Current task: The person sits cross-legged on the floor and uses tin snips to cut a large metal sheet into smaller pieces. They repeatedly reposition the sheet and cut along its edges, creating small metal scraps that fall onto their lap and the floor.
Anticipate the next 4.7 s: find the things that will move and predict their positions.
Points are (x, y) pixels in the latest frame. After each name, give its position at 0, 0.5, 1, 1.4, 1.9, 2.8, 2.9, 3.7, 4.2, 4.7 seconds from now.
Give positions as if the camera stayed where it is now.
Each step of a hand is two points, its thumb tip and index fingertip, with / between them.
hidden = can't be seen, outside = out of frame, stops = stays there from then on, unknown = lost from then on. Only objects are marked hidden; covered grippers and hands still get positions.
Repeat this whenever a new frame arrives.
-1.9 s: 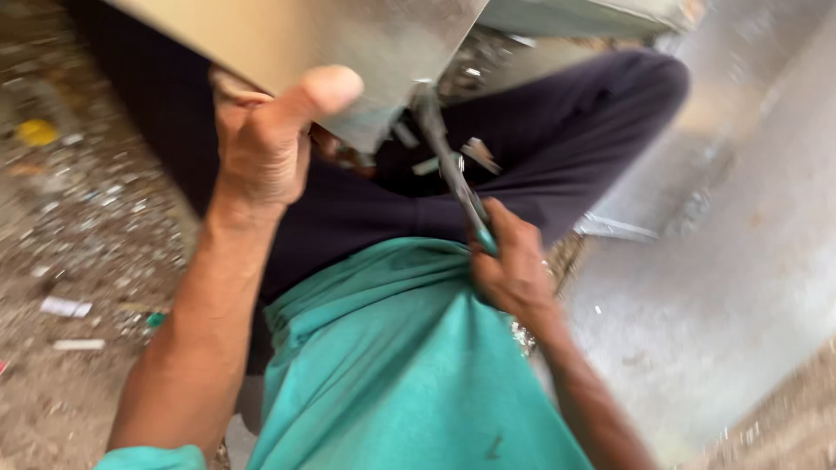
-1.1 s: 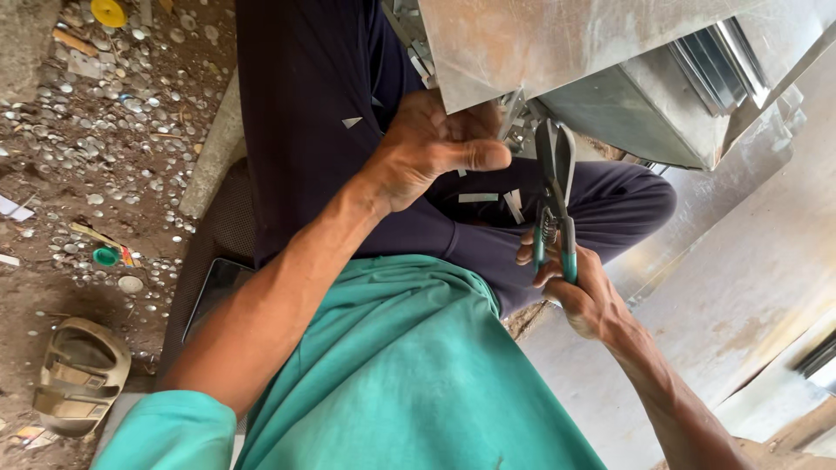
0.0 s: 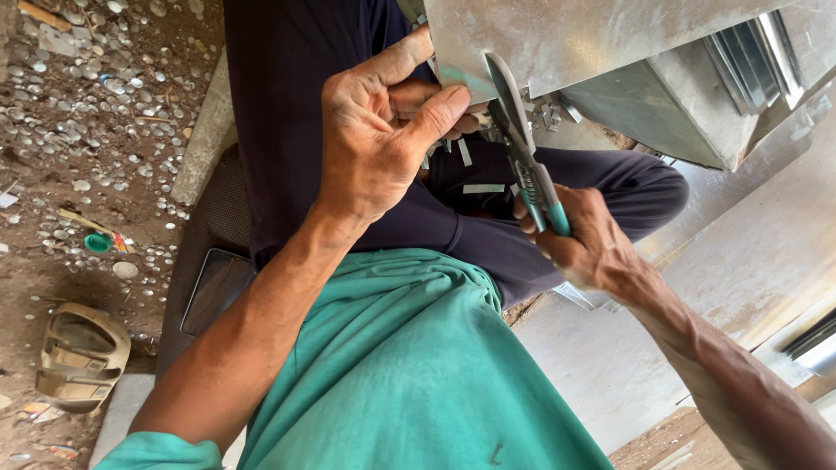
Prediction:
tin snips with teal handles: (522, 154) (495, 177) (507, 192) (524, 237) (551, 252) (537, 256) (535, 256) (534, 271) (532, 280) (494, 287)
rectangular metal sheet: (568, 33) (557, 47) (582, 77) (580, 49) (605, 57) (603, 142) (588, 135) (628, 164) (795, 89) (689, 132)
left hand: (461, 96)/(451, 26) (489, 101)/(487, 53) (506, 122)/(524, 84) (512, 96)/(520, 48) (540, 97)/(573, 77) (605, 221)/(587, 230) (585, 222)/(588, 219) (603, 176)/(605, 175) (488, 150)/(507, 110) (488, 180)/(496, 144)
right hand: (545, 237)/(522, 213) (477, 280)/(456, 220) (488, 279)/(476, 251) (491, 315)/(479, 299) (509, 311)/(497, 294) (491, 309)/(487, 292) (488, 307)/(484, 295) (492, 329)/(490, 295) (500, 333)/(491, 304) (488, 350)/(476, 312)

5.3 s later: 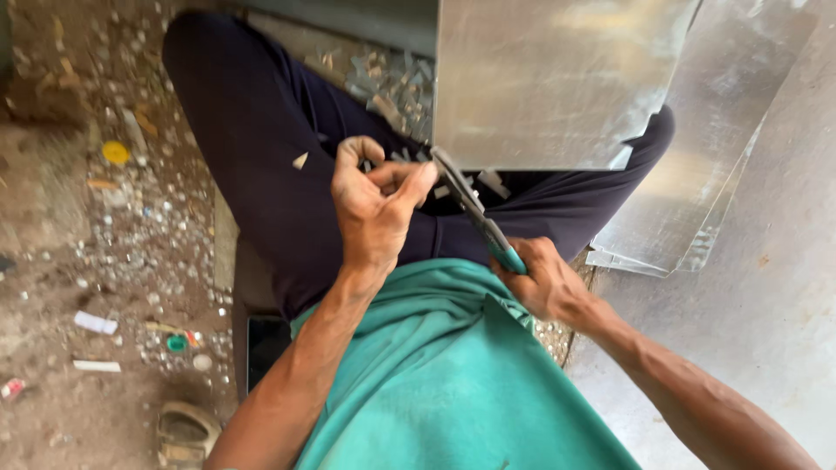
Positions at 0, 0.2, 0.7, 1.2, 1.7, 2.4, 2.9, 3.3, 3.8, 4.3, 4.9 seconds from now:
tin snips with teal handles: (478, 213) (473, 231) (513, 244) (498, 209) (468, 191) (469, 190) (539, 238) (485, 213) (488, 189) (527, 212) (533, 210)
rectangular metal sheet: (555, 78) outside outside outside outside outside (443, 49) (467, 77) (471, 76) (397, 25) (463, 73)
left hand: (425, 176)/(392, 164) (476, 67)/(478, 75) (558, 130)/(567, 104) outside (329, 156)/(327, 136) (284, 78)/(295, 93) (444, 90)/(456, 78) (381, 154)/(388, 145) (392, 133)/(395, 140) (484, 97)/(487, 91) (564, 124)/(562, 121)
right hand: (509, 278)/(501, 273) (512, 296)/(508, 297) (515, 293)/(511, 292) (518, 273)/(514, 278) (524, 257)/(485, 230) (524, 215)/(520, 221) (551, 303)/(538, 303) (518, 291)/(486, 263) (527, 246)/(514, 244) (516, 288)/(494, 253) (500, 283)/(490, 272)

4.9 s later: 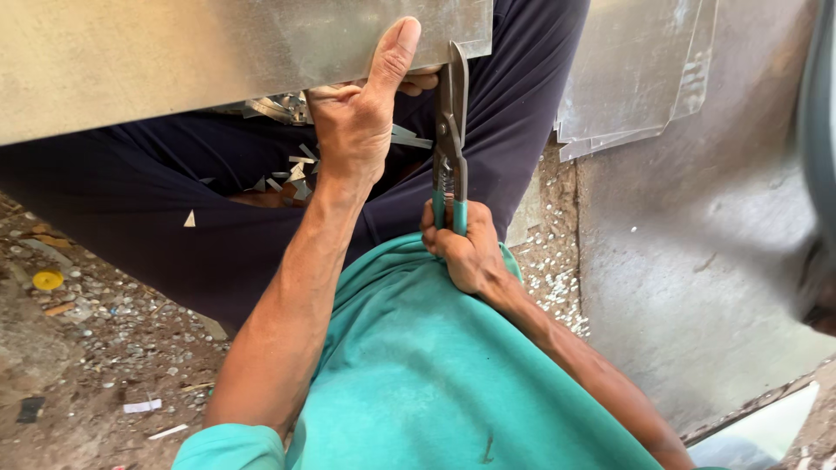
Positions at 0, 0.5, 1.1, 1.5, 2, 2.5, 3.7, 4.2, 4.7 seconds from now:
tin snips with teal handles: (452, 141) (481, 218) (463, 143) (470, 135) (494, 167) (474, 161) (473, 154) (476, 126) (417, 136)
rectangular metal sheet: (222, 52) (313, 66) (302, 117) (314, 117) (216, 107) outside outside stops
left hand: (411, 41)/(413, 33) (368, 155)/(362, 170) (359, 175)/(309, 131) (359, 172)/(316, 132) (138, 142)/(191, 135) outside/(102, 19) outside outside outside
right hand: (442, 238)/(429, 229) (536, 266)/(511, 250) (543, 197)/(483, 159) (540, 177)/(517, 170) (551, 213)/(550, 220) (502, 229)/(502, 229) (481, 227)/(469, 217) (487, 206)/(468, 199) (456, 210)/(438, 204)

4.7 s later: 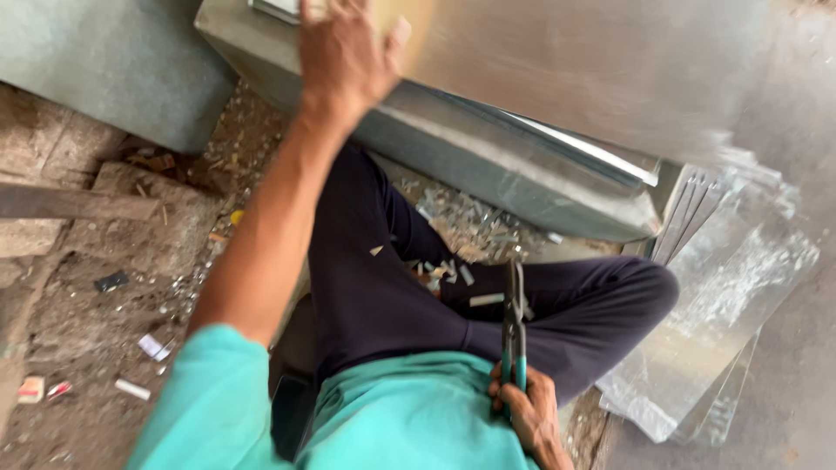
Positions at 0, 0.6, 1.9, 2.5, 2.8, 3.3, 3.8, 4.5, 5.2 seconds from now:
tin snips with teal handles: (513, 326) (489, 305) (503, 315) (511, 313) (505, 317) (523, 339) (524, 324) (527, 313) (445, 263)
rectangular metal sheet: (562, 65) (517, 133) (429, 196) (444, 205) (444, 208) (425, 187) (482, 206) (479, 219) (428, 191)
left hand: (420, 44)/(380, 8) (400, 201)/(400, 196) (483, 232)/(486, 240) (511, 246)/(517, 245) (512, 248)/(518, 244) (520, 249)/(510, 253) (527, 256)/(528, 251) (566, 256)/(564, 256) (390, 229)/(368, 192)
right hand: (507, 389)/(495, 377) (503, 366)/(485, 352) (477, 388)/(467, 339) (476, 380)/(477, 328) (470, 371)/(466, 356) (512, 391)/(507, 388) (481, 379)/(478, 346) (475, 366)/(478, 344) (481, 328)/(454, 300)

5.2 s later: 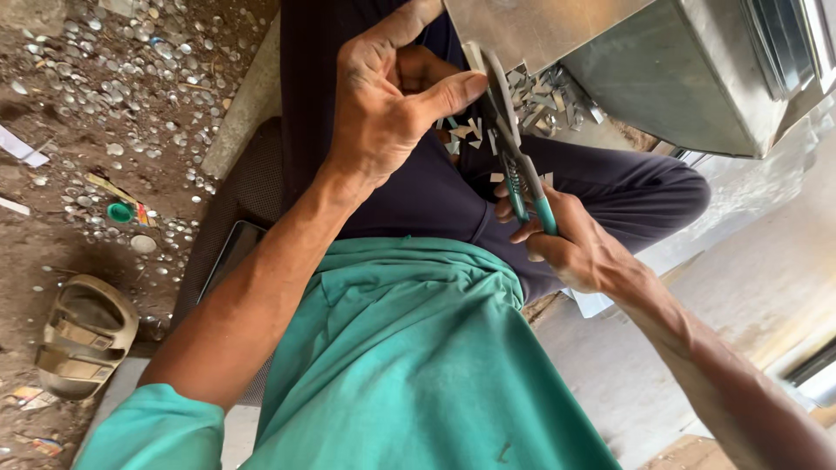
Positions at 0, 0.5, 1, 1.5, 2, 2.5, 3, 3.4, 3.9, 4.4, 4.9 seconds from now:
tin snips with teal handles: (512, 146) (557, 182) (517, 233) (528, 194) (507, 223) (539, 224) (531, 210) (538, 170) (544, 193) (563, 232) (540, 203)
rectangular metal sheet: (542, 26) (587, 50) (645, 113) (681, 164) outside outside (780, 22) (736, 29) (814, 27) (642, 25) (668, 111)
left hand: (474, 87)/outside (531, 135)/(542, 90) (518, 41)/(520, 24) (545, 125)/(517, 98) outside/(696, 55) outside (451, 51)/(453, 47) (471, 101)/(443, 77) outside (571, 99)/(586, 93) (550, 116)/(554, 112)
right hand: (540, 251)/(503, 195) (570, 267)/(556, 256) (515, 324)/(501, 281) (511, 277)/(503, 258) (501, 298)/(497, 297) (514, 286)/(510, 285) (539, 284)/(524, 256) (574, 246)/(544, 215) (587, 241)/(573, 242) (542, 293)/(535, 294) (522, 290)/(506, 252)

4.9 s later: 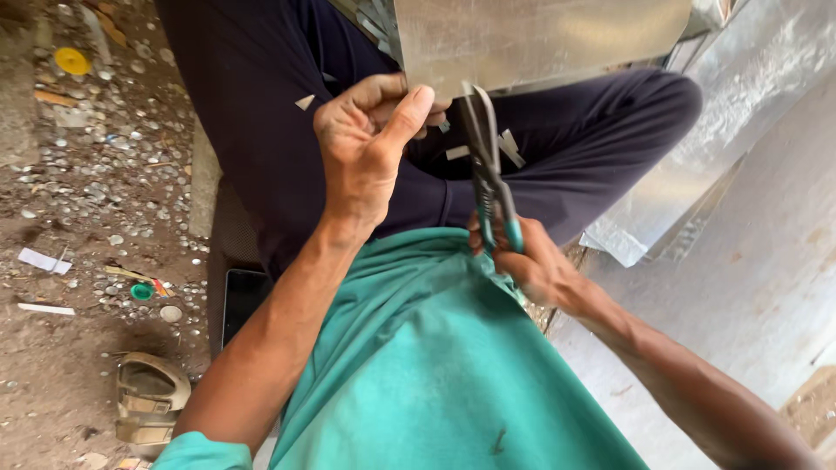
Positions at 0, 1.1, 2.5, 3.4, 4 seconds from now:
tin snips with teal handles: (489, 175) (543, 199) (465, 204) (423, 168) (462, 196)
rectangular metal sheet: (538, 39) (438, 33) (453, 48) (442, 30) (472, 35)
left hand: (423, 98)/(429, 92) (567, 102)/(564, 95) (365, 111)/(349, 83) (359, 133)/(318, 110) (370, 95)/(353, 67)
right hand: (505, 269)/(475, 237) (503, 278)/(493, 237) (496, 289)/(455, 250) (447, 240)/(438, 233) (488, 252)/(487, 256)

